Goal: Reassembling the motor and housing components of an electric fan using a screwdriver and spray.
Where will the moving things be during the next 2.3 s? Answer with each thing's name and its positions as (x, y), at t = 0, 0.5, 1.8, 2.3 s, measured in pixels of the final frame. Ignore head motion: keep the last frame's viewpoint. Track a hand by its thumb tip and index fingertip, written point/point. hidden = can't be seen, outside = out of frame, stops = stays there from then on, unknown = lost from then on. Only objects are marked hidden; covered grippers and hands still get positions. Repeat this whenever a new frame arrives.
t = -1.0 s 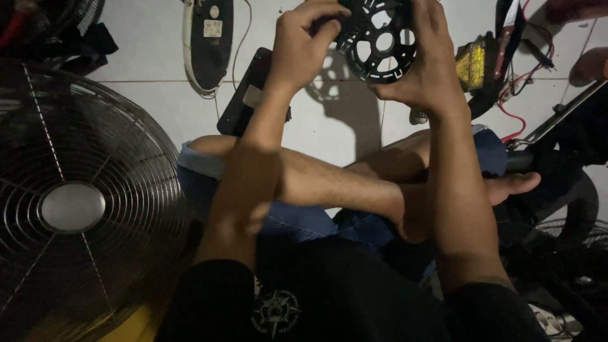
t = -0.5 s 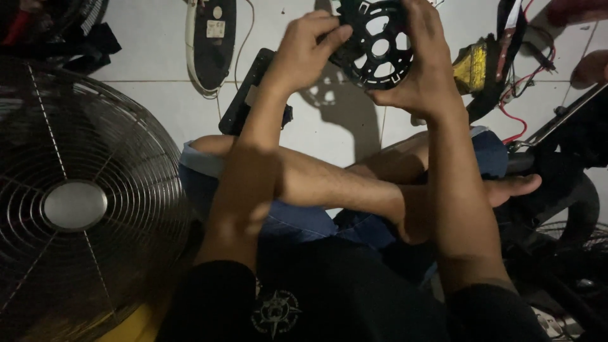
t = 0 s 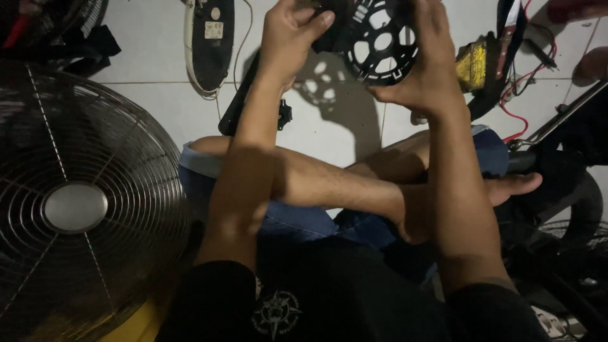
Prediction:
left hand: (328, 23)/outside (319, 45)/(348, 6) (343, 35)/(343, 36) (336, 51)/(343, 32)
right hand: (368, 85)/outside (374, 88)/outside (372, 97)/(387, 7) (377, 97)/(386, 6)

